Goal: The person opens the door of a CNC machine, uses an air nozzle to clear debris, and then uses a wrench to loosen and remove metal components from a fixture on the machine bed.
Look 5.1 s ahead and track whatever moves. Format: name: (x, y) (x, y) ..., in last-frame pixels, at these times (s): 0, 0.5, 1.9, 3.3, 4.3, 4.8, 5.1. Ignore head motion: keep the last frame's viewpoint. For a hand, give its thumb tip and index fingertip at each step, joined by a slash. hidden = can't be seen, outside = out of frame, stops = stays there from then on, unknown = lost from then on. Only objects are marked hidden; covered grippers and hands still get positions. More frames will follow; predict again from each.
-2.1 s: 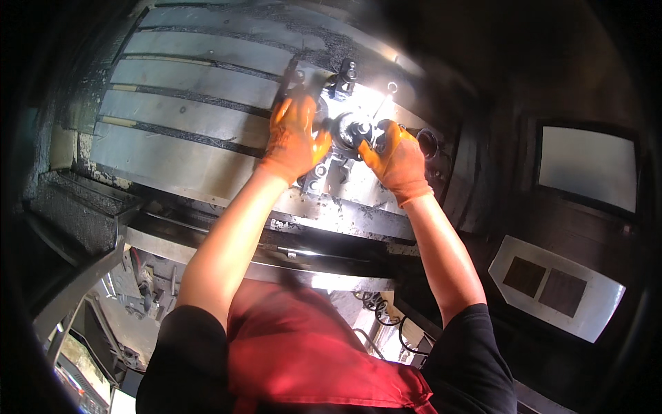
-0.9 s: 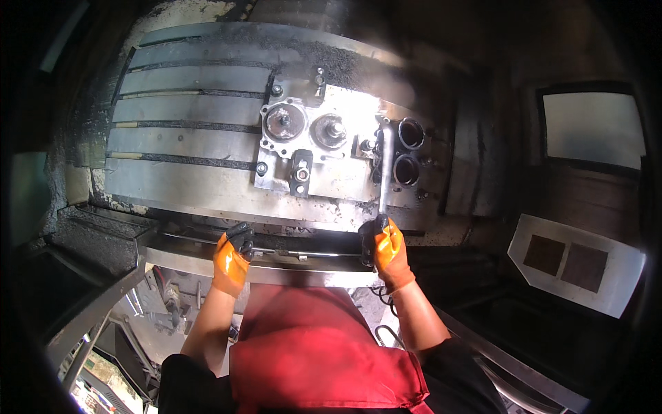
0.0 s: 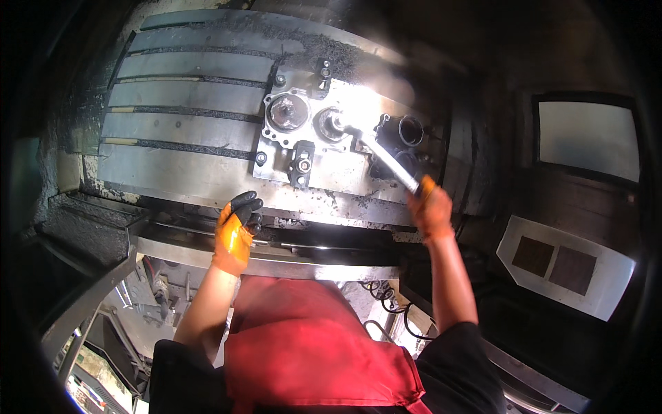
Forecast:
long steel combination wrench: (388, 159) (277, 68) (390, 82) hidden (382, 78) (393, 90) (368, 203)
steel hex nut: (338, 122) hidden (359, 123) hidden (354, 120) stops
left hand: (242, 207)/(248, 196) (220, 234)/(226, 225) (229, 243)/(230, 234) (241, 261)/(244, 251) stops
right hand: (412, 192)/(421, 182) (272, 66)/(279, 52) (385, 72)/(389, 79) (279, 66)/(292, 75) (367, 90)/(366, 84) (375, 116)/(372, 114) (338, 168)/(330, 162)

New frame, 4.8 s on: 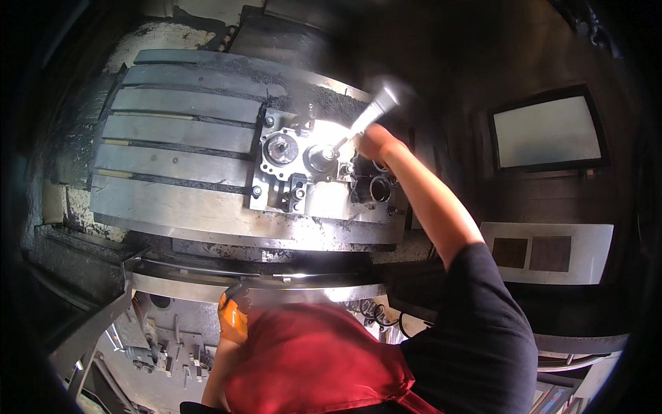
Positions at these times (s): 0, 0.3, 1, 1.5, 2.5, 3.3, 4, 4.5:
long steel combination wrench: (360, 123) (350, 221) (255, 154) (256, 142) (265, 277) (261, 300) (258, 299) (260, 257)
left hand: (234, 294)/(236, 285) (239, 294)/(240, 285) (240, 293)/(241, 285) (236, 288)/(245, 281) (230, 258)/(239, 263) (213, 286)/(225, 300) (213, 269)/(224, 293) (255, 236)/(275, 228)
right hand: (348, 147)/(344, 146) (321, 194)/(313, 191) (307, 146)/(305, 140) (324, 154)/(336, 146) (319, 170)/(336, 168) (325, 157)/(325, 146) (322, 153)/(329, 144) (323, 151)/(320, 140)

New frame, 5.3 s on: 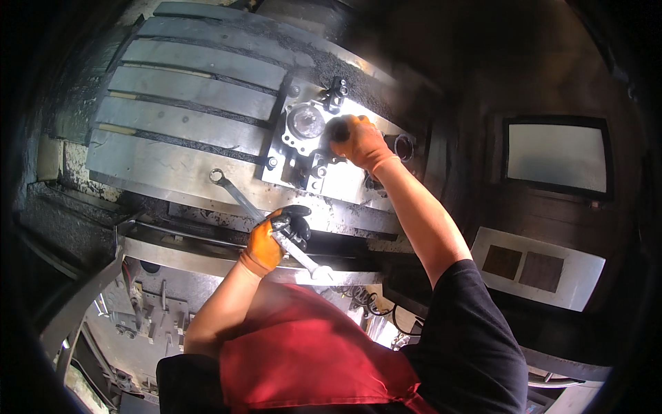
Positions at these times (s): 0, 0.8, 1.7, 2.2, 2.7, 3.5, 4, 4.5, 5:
long steel combination wrench: (270, 225) (267, 214) (245, 231) (207, 244) (217, 300) (194, 365) (171, 374) (138, 337) (137, 287)
round steel clamping disc: (337, 135) (342, 137) (279, 224) (248, 236) (232, 262) hidden hidden hidden hidden
round steel clamping disc: (306, 121) (306, 121) (303, 122) (309, 119) (323, 97) (186, 325) (139, 293) (114, 292) (114, 292)
left hand: (284, 215)/(304, 212) (290, 211)/(307, 206) (262, 249)/(265, 234) (231, 241)/(233, 247) (218, 278)/(224, 274) (189, 346)/(196, 342) (187, 368)/(189, 366) (155, 334)/(154, 331) (114, 279)/(107, 272)
right hand: (335, 145)/(343, 122) (346, 147)/(358, 126) (307, 143)/(312, 103) (312, 142)/(316, 98) (320, 114)/(329, 87) (192, 320)/(186, 318) (140, 294)/(142, 289) (145, 324)/(144, 321) (147, 280)/(148, 279)

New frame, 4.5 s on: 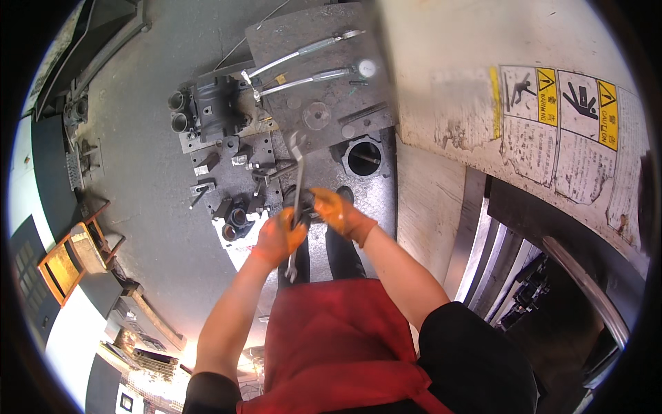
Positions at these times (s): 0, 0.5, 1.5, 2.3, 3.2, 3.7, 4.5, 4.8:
long steel combination wrench: (297, 207) (363, 170) (346, 115) hidden hidden hidden hidden hidden
left hand: (306, 226)/(299, 217) (343, 113)/(351, 98) (321, 177)/(319, 158) (436, 278)/(449, 265) (537, 284)/(541, 284) (540, 278)/(546, 272) (553, 267)/(558, 263) (542, 276)/(546, 273)
right hand: (311, 203)/(305, 194) (357, 173)/(356, 171) (348, 192)/(347, 188) (494, 318)/(498, 319) (500, 319)/(506, 324) (505, 326)/(509, 329) (474, 322)/(476, 318) (479, 323)/(485, 320)

